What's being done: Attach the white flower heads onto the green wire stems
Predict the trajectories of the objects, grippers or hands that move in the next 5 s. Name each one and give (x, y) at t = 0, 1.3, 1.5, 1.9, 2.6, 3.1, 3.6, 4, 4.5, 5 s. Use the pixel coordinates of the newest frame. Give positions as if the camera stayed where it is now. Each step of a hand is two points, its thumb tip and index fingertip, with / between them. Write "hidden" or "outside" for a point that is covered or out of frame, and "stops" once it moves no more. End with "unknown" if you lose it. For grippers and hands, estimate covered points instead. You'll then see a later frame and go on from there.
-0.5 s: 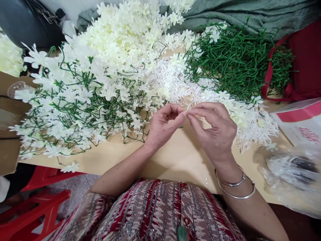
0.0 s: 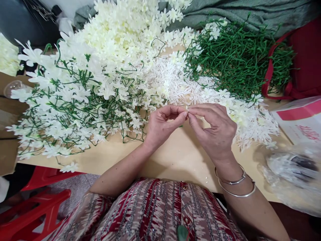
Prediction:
left hand: (194, 115)/(188, 115) (189, 116)/(184, 117) (189, 116)/(185, 117) (194, 116)/(184, 118) (192, 115)/(184, 117) (187, 117)/(184, 119) (189, 119)/(188, 122) (185, 108)/(180, 112) (196, 115)/(185, 113) (189, 114)/(186, 116)
right hand: (189, 115)/(185, 114) (189, 116)/(186, 117) (189, 116)/(186, 117) (188, 117)/(186, 119) (188, 116)/(186, 117) (188, 117)/(187, 118) (188, 119)/(190, 120) (185, 118)/(186, 111) (194, 112)/(190, 112) (190, 116)/(184, 111)

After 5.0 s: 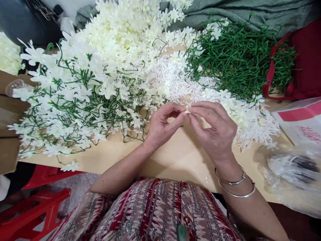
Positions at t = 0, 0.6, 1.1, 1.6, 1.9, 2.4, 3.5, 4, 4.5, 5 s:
left hand: (190, 114)/(187, 116) (190, 113)/(186, 115) (194, 114)/(188, 116) (194, 115)/(185, 117) (194, 115)/(185, 117) (195, 115)/(186, 117) (193, 113)/(184, 116) (196, 121)/(185, 120) (196, 117)/(188, 117) (193, 112)/(185, 117)
right hand: (191, 116)/(185, 111) (191, 114)/(190, 115) (190, 115)/(185, 115) (190, 115)/(183, 117) (190, 116)/(183, 117) (191, 115)/(185, 118) (189, 115)/(183, 118) (189, 117)/(187, 119) (192, 113)/(191, 116) (187, 116)/(186, 117)

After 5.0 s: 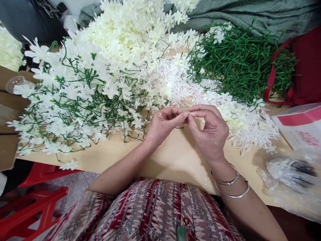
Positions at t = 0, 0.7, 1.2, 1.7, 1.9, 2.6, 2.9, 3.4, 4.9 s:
thin white plastic stamen: hidden hidden hidden hidden hidden hidden (186, 113) (173, 102) (194, 111)
left hand: (196, 114)/(187, 119) (192, 119)/(193, 117) (189, 118)/(192, 118) (186, 117)/(189, 117) (184, 117)/(187, 119) (179, 105)/(174, 103) (173, 100)/(170, 97) (183, 107)/(181, 100) (184, 109)/(181, 108)
right hand: (189, 117)/(187, 118) (192, 118)/(195, 118) (191, 117)/(192, 117) (189, 117)/(189, 119) (187, 117)/(187, 119) (248, 105)/(248, 94) (193, 117)/(190, 118) (183, 127)/(182, 131) (194, 113)/(198, 113)

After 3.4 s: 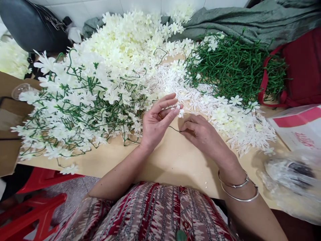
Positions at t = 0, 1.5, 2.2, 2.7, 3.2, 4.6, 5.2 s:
small white flower head: hidden (182, 112) (190, 118) (193, 118) (192, 114) (194, 117) (206, 110)
green wire stem with a white blossom: (173, 128) (175, 133) (178, 137) stops
thin white plastic stamen: (171, 106) (192, 114) (192, 118) (194, 118) hidden hidden hidden
left hand: (181, 111)/(179, 104) (182, 112)/(179, 112) (188, 120)/(190, 118) (190, 121)/(192, 119) (189, 120)/(191, 117) (187, 121)/(191, 120) (184, 118)/(186, 113)
right hand: (182, 130)/(181, 133) (192, 116)/(195, 116) (186, 122)/(195, 113) (188, 121)/(191, 112) (189, 117)/(192, 112) (190, 119)/(193, 118) (202, 112)/(209, 113)

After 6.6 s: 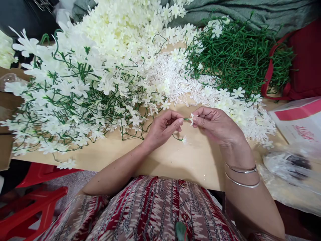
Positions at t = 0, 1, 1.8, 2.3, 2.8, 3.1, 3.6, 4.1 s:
small white flower head: (192, 120) (184, 121) (185, 114) (185, 116) (186, 114) (185, 115) (183, 116) (183, 127)
green wire stem with a white blossom: (175, 135) (175, 137) (176, 131) (176, 132) (176, 131) (176, 134) (174, 135) (169, 146)
left hand: (186, 121)/(182, 122) (186, 121)/(181, 124) (183, 116)/(179, 116) (187, 117)/(181, 118) (189, 117)/(182, 118) (185, 117)/(180, 119) (182, 117)/(180, 122) (175, 129)/(176, 128)
right hand: (190, 119)/(191, 120) (183, 120)/(186, 122) (192, 112)/(188, 109) (185, 117)/(187, 115) (184, 116)/(187, 114) (184, 116)/(187, 115) (181, 117)/(185, 117) (190, 112)/(188, 117)

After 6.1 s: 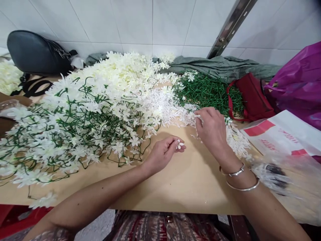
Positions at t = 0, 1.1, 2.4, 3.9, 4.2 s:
small white flower head: (180, 144) (169, 132) (172, 133) (172, 130) (176, 132)
thin white plastic stamen: hidden hidden (188, 133) (175, 135) (178, 128)
left hand: (180, 140)/(180, 144) (170, 132)/(172, 131) (173, 134)/(172, 134) (172, 131)/(174, 128) (174, 134)/(178, 130)
right hand: (198, 118)/(192, 116) (177, 120)/(175, 122) (192, 128)/(190, 132) (172, 132)/(180, 130) (173, 132)/(183, 128)

